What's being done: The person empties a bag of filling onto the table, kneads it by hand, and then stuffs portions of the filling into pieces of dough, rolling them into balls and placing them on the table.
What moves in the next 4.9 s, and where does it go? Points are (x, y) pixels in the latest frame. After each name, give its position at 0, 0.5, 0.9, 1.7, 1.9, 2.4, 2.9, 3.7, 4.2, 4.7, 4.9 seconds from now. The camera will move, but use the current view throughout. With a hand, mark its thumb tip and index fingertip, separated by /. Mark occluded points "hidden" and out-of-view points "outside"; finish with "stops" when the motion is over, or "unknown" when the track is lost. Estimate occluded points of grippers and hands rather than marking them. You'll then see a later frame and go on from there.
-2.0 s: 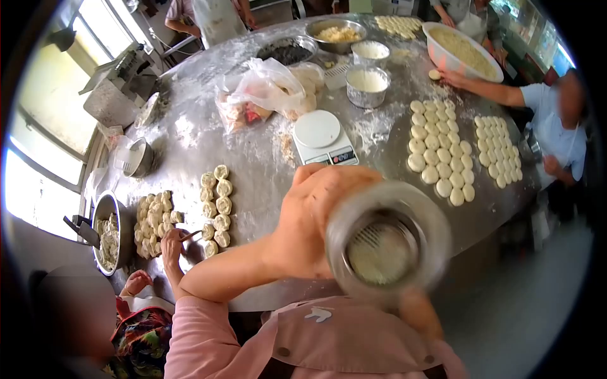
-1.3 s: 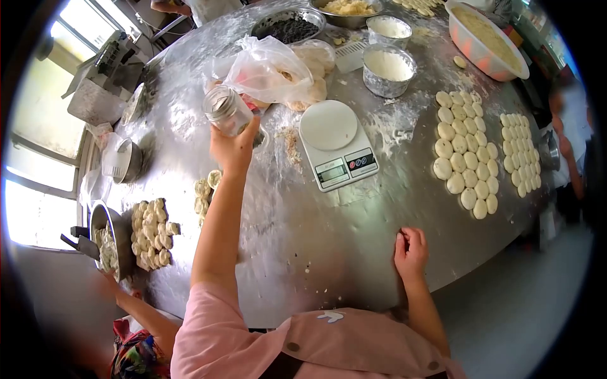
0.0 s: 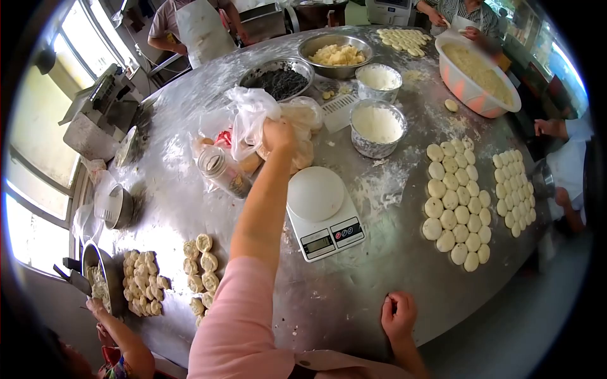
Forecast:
plastic bag with red print: (278, 125) (271, 144) (291, 334) (284, 341) (289, 336) (306, 318) (332, 333) (334, 336) (342, 317) (333, 325) (328, 326)
mound of golden filling: (292, 133) (304, 175) (312, 338) (307, 343) (311, 338) (318, 322) (341, 331) (347, 318) (351, 301) (328, 306) (326, 306)
white digital kitchen scale: (322, 212) (322, 212) (322, 212) (318, 212) (330, 198) (342, 191) stops
left hand: (285, 115)/(273, 117) (253, 105)/(269, 99) (294, 311)/(300, 306) (297, 340)/(290, 322) (299, 339)/(292, 321) (298, 331)/(293, 321) (310, 308)/(315, 303) (324, 340)/(319, 327) (349, 277)/(330, 243) (320, 336)/(304, 329) (285, 318)/(273, 310)
right hand: (390, 300)/(392, 298) (389, 301)/(391, 300) (383, 294)/(387, 290) (296, 242)/(287, 217) (315, 232)/(311, 209) (340, 271)/(340, 263) (362, 298)/(362, 297) (364, 320)/(373, 302) (357, 347)/(388, 319) (382, 280)/(388, 261) (386, 276)/(399, 258)

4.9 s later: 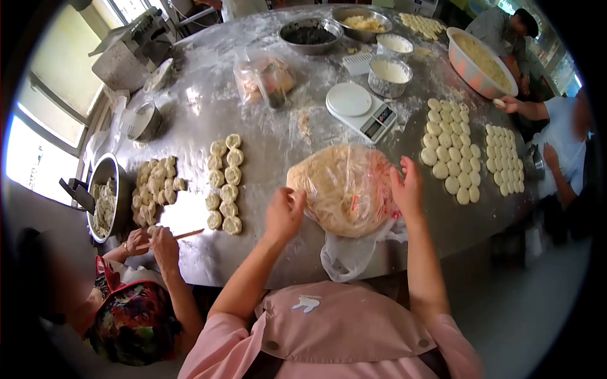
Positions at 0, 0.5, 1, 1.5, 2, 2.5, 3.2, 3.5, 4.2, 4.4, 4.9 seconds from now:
plastic bag with red print: (346, 196) (344, 196) (341, 195) (325, 161) (313, 188) (320, 194) (310, 178) (329, 189) (268, 164) (258, 154) (240, 133)
mound of golden filling: (341, 189) (339, 189) (336, 186) (321, 155) (313, 172) (309, 175) (321, 159) (345, 161) (373, 171) stops
left hand: (306, 194)/(293, 194) (302, 182)/(293, 180) (300, 165)/(301, 172) (276, 125)/(282, 129) (264, 181)/(263, 178) (304, 233)/(267, 190) (307, 173)/(294, 154) (295, 178)/(271, 152) (239, 144)/(249, 129) (225, 133)/(235, 117) (224, 125)/(233, 111)
right hand: (393, 170)/(403, 157) (373, 178)/(382, 172) (362, 159)/(363, 162) (378, 141)/(377, 138) (337, 215)/(335, 210) (348, 143)/(354, 138) (313, 139)/(316, 128) (286, 189)/(285, 178) (350, 185)/(362, 166) (373, 182)/(381, 170) (379, 180)/(384, 170)

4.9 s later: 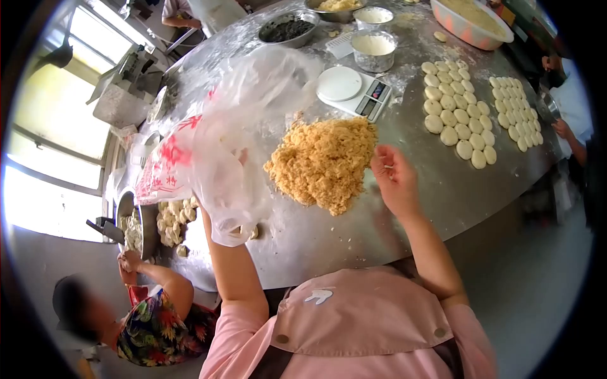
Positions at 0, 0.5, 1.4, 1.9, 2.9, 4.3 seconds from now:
plastic bag with red print: (223, 147) (279, 152) (319, 135) (311, 141) (302, 77) (296, 75)
floury metal tin: (374, 51) (374, 51) (374, 51) (374, 51) (374, 51) (307, 40)
left hand: (205, 144)/(213, 128) (267, 140)/(274, 127) (351, 178)/(313, 108) (311, 156)/(302, 142) (292, 91)/(284, 71) (310, 71)/(293, 58)
right hand: (373, 162)/(378, 149) (314, 195)/(333, 114) (346, 140)/(337, 125) (322, 155)/(314, 120) (334, 104)/(332, 68) (306, 50)/(310, 48)

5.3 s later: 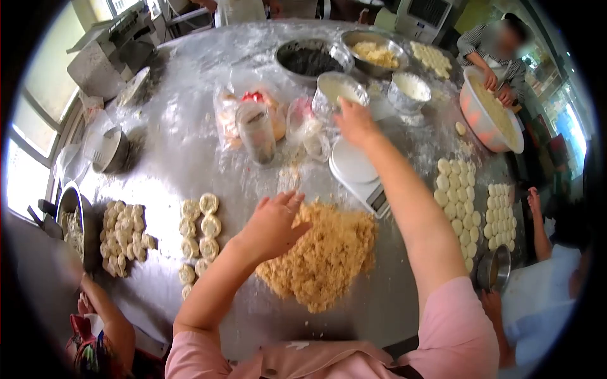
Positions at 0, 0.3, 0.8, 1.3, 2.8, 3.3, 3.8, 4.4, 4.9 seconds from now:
mound of golden filling: (319, 254) (319, 254) (312, 250) (306, 257) (312, 256) (316, 262) (309, 260) (317, 269) (316, 286)
left hand: (308, 225)/(298, 193) (279, 283)/(259, 253) (277, 257)/(246, 238) (278, 253)/(260, 228) (323, 308)/(287, 279) (320, 314)/(285, 284) (310, 308)/(283, 280) (314, 307)/(286, 284) (329, 352)/(308, 333)
right hand: (335, 114)/(341, 99) (367, 166)/(367, 166) (377, 236)/(380, 221) (346, 235)/(345, 223) (331, 271)/(342, 247) (335, 304)/(356, 278) (315, 294)/(341, 266) (323, 295)/(346, 268) (336, 338)/(352, 318)

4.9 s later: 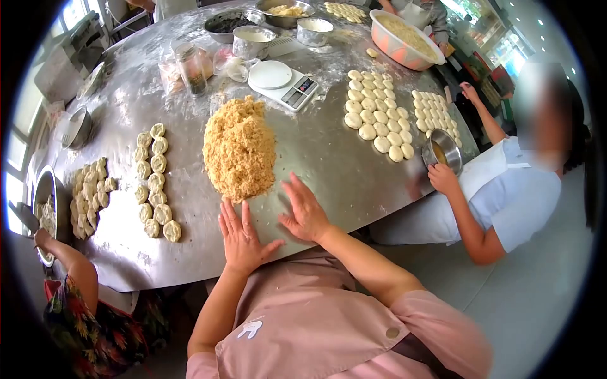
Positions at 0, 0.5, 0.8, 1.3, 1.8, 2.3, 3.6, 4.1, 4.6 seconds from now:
round dough piece: (172, 231) (172, 231) (172, 231) (177, 232) (209, 226) (242, 217) (233, 212) (246, 218) (243, 200)
left hand: (280, 240)/(243, 201) (257, 198)/(219, 175) (249, 199)/(217, 179) (170, 231)/(158, 236) (205, 215)/(202, 213) (235, 207)/(241, 203) (214, 203)/(221, 193) (235, 213)/(237, 198) (228, 205)/(226, 185)
right hand: (280, 216)/(285, 182) (261, 215)/(273, 171) (257, 198)/(265, 168) (262, 202)/(261, 190) (268, 202)/(266, 187) (269, 193)/(270, 184) (235, 218)/(228, 182) (225, 215)/(223, 201) (238, 175)/(228, 169)

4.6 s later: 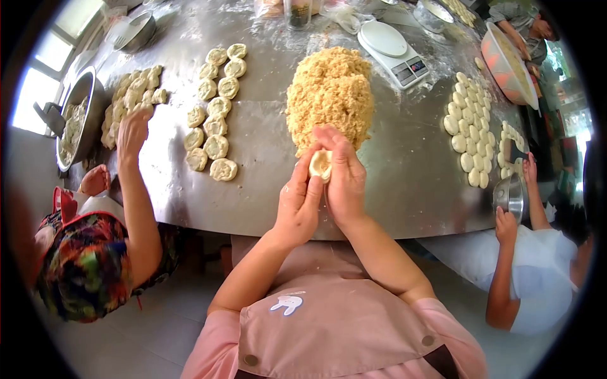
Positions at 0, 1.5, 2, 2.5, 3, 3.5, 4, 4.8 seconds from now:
round dough piece: (322, 165) (289, 170) (296, 185) (291, 178) (253, 173) (262, 172) stops
left hand: (317, 174)/(320, 148) (236, 147)/(286, 149) (272, 159)/(297, 146) (249, 168)/(295, 133) (248, 155)/(259, 164) (262, 155)/(267, 165) (266, 154)/(271, 162) (272, 153)/(272, 160)
right hand: (344, 143)/(326, 128) (300, 167)/(288, 157) (294, 183)/(285, 174) (303, 169)/(292, 166) (419, 106)/(412, 103) (409, 52)/(424, 49) (396, 96)/(392, 87) (364, 47)/(386, 25)

